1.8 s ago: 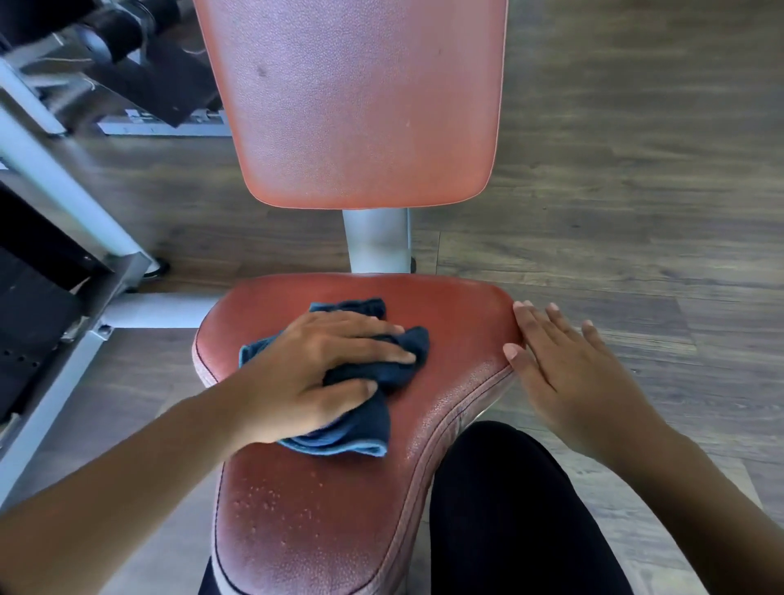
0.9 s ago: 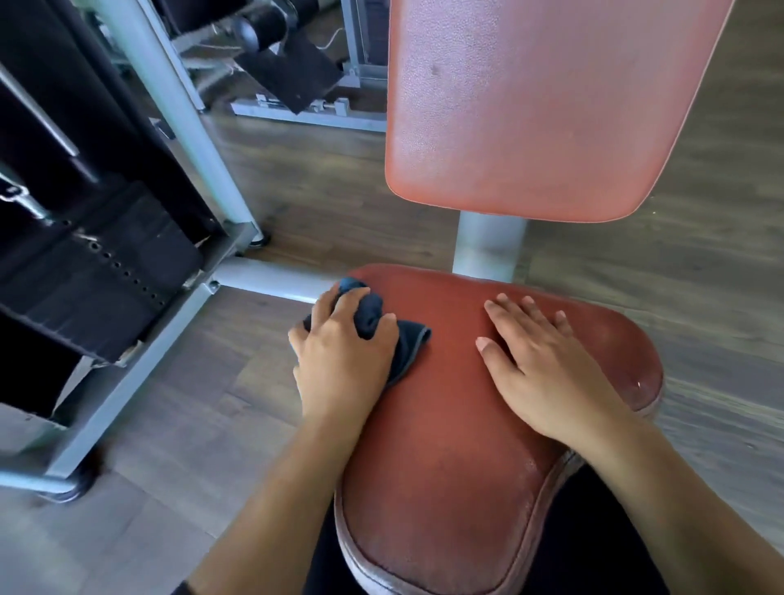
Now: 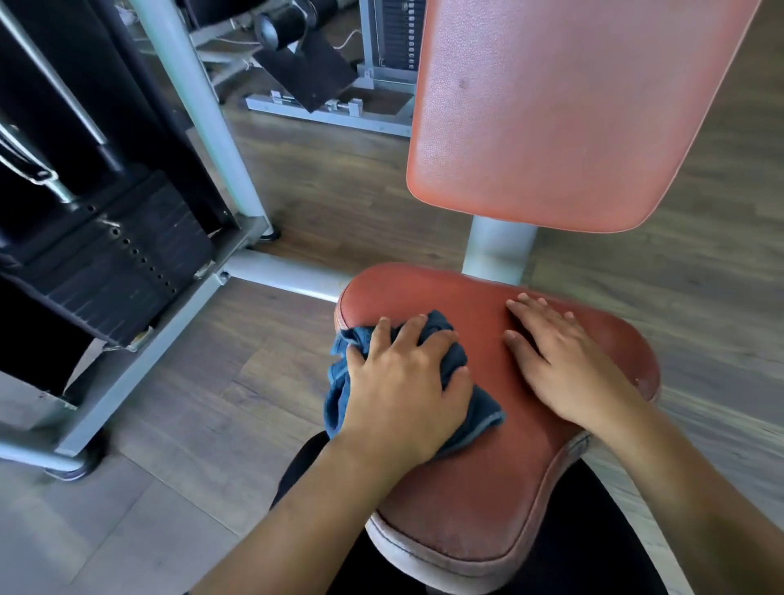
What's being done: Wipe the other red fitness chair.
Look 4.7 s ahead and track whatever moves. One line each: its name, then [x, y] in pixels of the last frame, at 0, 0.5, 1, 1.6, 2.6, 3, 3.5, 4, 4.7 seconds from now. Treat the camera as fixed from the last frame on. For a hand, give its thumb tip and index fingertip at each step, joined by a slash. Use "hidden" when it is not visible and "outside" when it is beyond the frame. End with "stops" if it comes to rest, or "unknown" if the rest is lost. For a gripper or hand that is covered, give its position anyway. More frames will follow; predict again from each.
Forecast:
blue cleaning cloth: [407, 383] [489, 372] [448, 360] [590, 391] [592, 382] [591, 367] [528, 348] [496, 342] [463, 373]
left hand: [467, 364]/[458, 328] [556, 356]/[549, 300] [404, 294]/[407, 271] [454, 354]/[452, 310] [464, 359]/[458, 311] [455, 353]/[452, 306] [417, 318]/[418, 283] [399, 306]/[413, 277] [407, 292]/[413, 278]
right hand: [505, 332]/[505, 296] [585, 337]/[577, 307] [410, 364]/[423, 315] [561, 449]/[553, 359] [557, 383]/[545, 342] [555, 348]/[542, 311] [478, 332]/[480, 294] [449, 322]/[449, 294] [458, 308]/[448, 270]

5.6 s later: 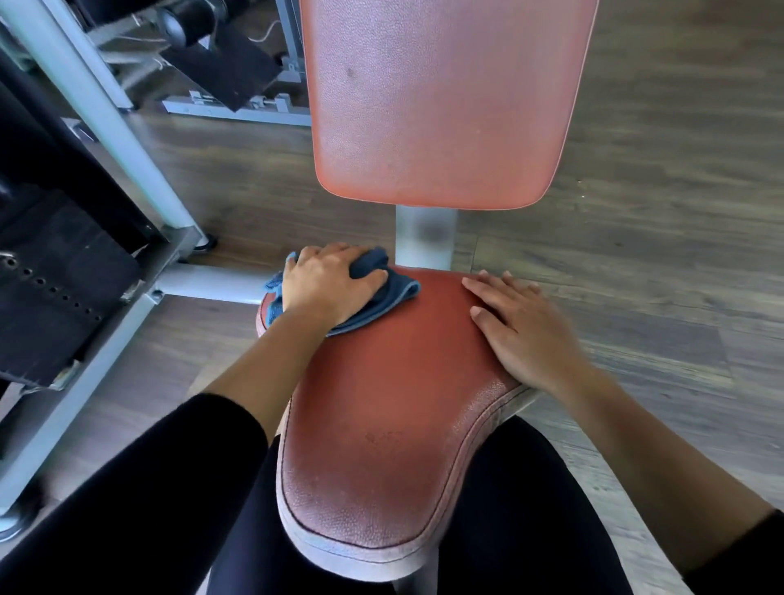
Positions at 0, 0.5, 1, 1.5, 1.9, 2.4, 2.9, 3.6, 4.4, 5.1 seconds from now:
blue cleaning cloth: [345, 292] [358, 283] [354, 280] [362, 393] [385, 448] [385, 468] [392, 493] [329, 367] [331, 302] [341, 325]
left hand: [386, 269]/[374, 253] [386, 262]/[392, 249] [386, 258]/[375, 247] [404, 369]/[371, 328] [463, 441]/[410, 384] [478, 496]/[424, 410] [456, 559]/[441, 442] [360, 348]/[338, 309] [367, 279]/[358, 255] [368, 319]/[378, 278]
right hand: [474, 303]/[462, 272] [475, 303]/[474, 265] [477, 302]/[476, 264] [475, 302]/[475, 267] [472, 301]/[463, 267] [470, 302]/[463, 268] [471, 301]/[463, 268] [435, 304]/[434, 274] [440, 304]/[436, 266] [446, 300]/[438, 263]

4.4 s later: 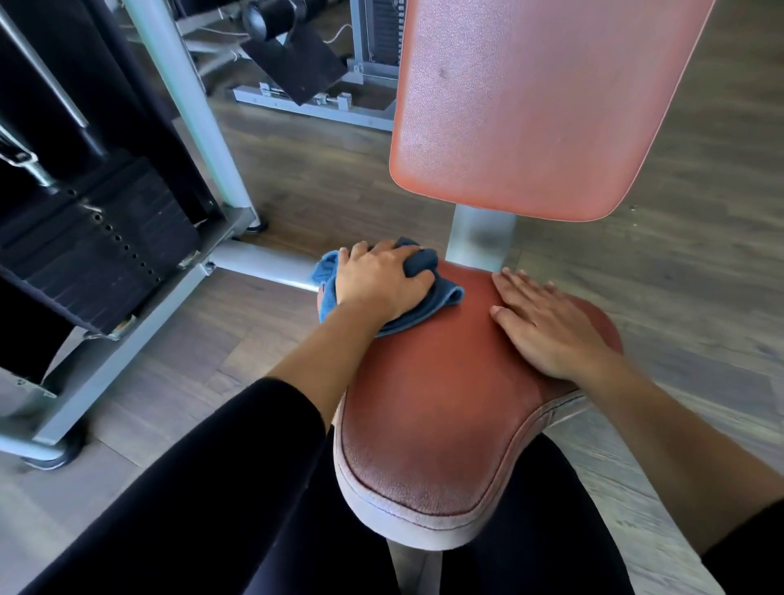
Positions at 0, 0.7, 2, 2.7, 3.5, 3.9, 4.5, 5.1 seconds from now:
blue cleaning cloth: [387, 288] [400, 309] [454, 302] [502, 345] [428, 287] [388, 290] [403, 288] [508, 330]
left hand: [427, 271]/[419, 248] [430, 306]/[439, 271] [509, 303]/[511, 275] [554, 363]/[575, 327] [471, 277]/[478, 258] [410, 278]/[423, 257] [445, 279]/[452, 257] [580, 348]/[579, 309]
right hand: [495, 303]/[494, 268] [502, 300]/[497, 265] [585, 328]/[572, 286] [626, 353]/[613, 306] [535, 298]/[535, 265] [526, 301]/[523, 268] [568, 314]/[564, 279] [634, 361]/[622, 316]

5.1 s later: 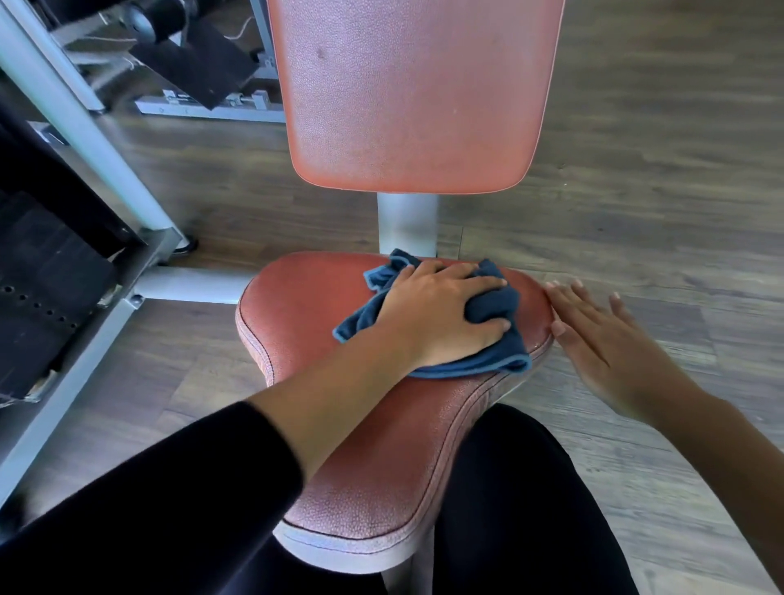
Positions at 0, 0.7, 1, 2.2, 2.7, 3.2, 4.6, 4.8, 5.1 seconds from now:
blue cleaning cloth: [439, 317] [332, 317] [374, 381] [332, 291] [326, 285] [337, 267] [338, 334] [389, 307] [423, 272]
left hand: [508, 322]/[505, 281] [371, 310]/[381, 281] [451, 396]/[444, 344] [382, 275]/[383, 249] [365, 267]/[380, 247] [370, 247]/[369, 234] [282, 289]/[287, 260] [306, 273]/[295, 250] [324, 272]/[300, 244]
right hand: [561, 325]/[548, 281] [486, 288]/[478, 252] [481, 290]/[469, 257] [480, 289]/[466, 253] [479, 286]/[467, 251] [482, 287]/[479, 251] [318, 347]/[344, 293] [375, 304]/[397, 266] [411, 257]/[433, 249]

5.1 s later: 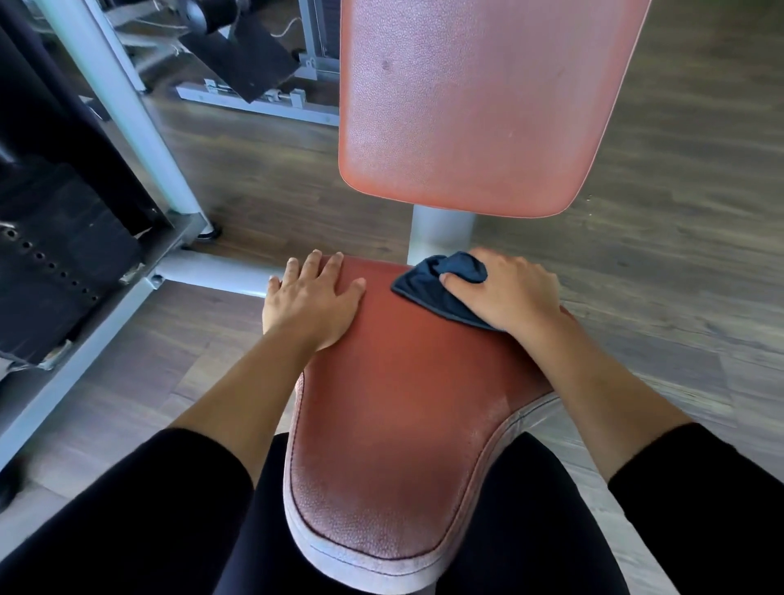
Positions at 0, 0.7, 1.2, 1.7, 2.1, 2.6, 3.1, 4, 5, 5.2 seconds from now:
blue cleaning cloth: [456, 290] [466, 304] [491, 304] [480, 404] [492, 391] [489, 347] [463, 352] [402, 294] [381, 284] [336, 288]
left hand: [359, 278]/[336, 247] [360, 277]/[343, 246] [359, 277]/[344, 247] [369, 323]/[375, 287] [376, 322]/[378, 289] [356, 311]/[352, 273] [339, 294]/[346, 260] [335, 292]/[317, 254] [305, 298]/[291, 265] [275, 319]/[269, 284]
right hand: [447, 273]/[468, 267] [453, 293]/[475, 268] [483, 289]/[493, 265] [475, 424]/[469, 364] [482, 399]/[480, 349] [476, 334]/[481, 294] [444, 343]/[454, 302] [389, 277]/[393, 255] [365, 267]/[366, 250] [323, 278]/[318, 250]

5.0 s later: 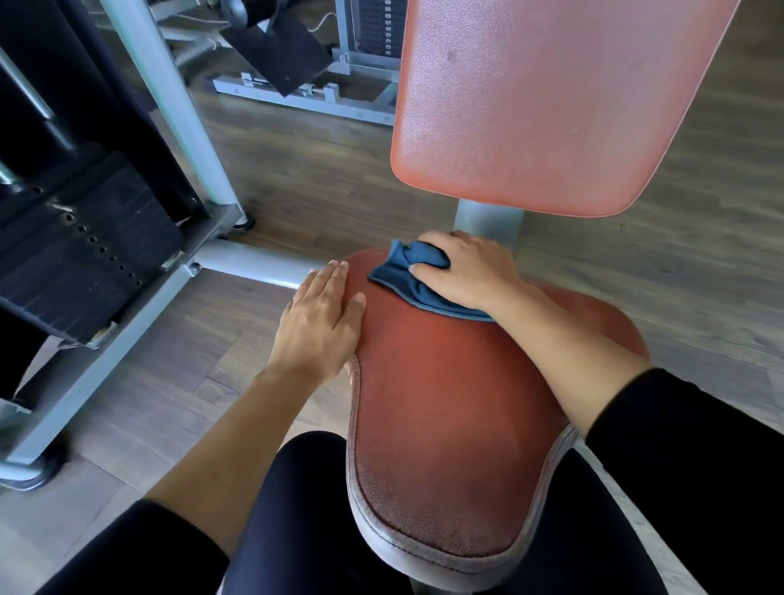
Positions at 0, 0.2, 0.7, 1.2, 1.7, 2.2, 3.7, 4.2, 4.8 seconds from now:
blue cleaning cloth: [429, 280] [384, 282] [447, 355] [425, 308] [449, 330] [391, 284] [396, 284] [399, 284] [429, 289]
left hand: [357, 290]/[342, 257] [328, 310]/[320, 275] [322, 327]/[320, 287] [323, 325]/[322, 288] [523, 307]/[493, 251] [466, 269]/[458, 247] [468, 274]/[475, 253] [474, 277]/[477, 257] [489, 284]/[495, 269]
right hand: [415, 262]/[415, 245] [373, 271]/[367, 243] [440, 361]/[423, 303] [403, 299]/[404, 263] [540, 298]/[536, 269] [530, 303]/[526, 269] [531, 301]/[528, 265] [529, 300]/[527, 265] [537, 301]/[528, 264]

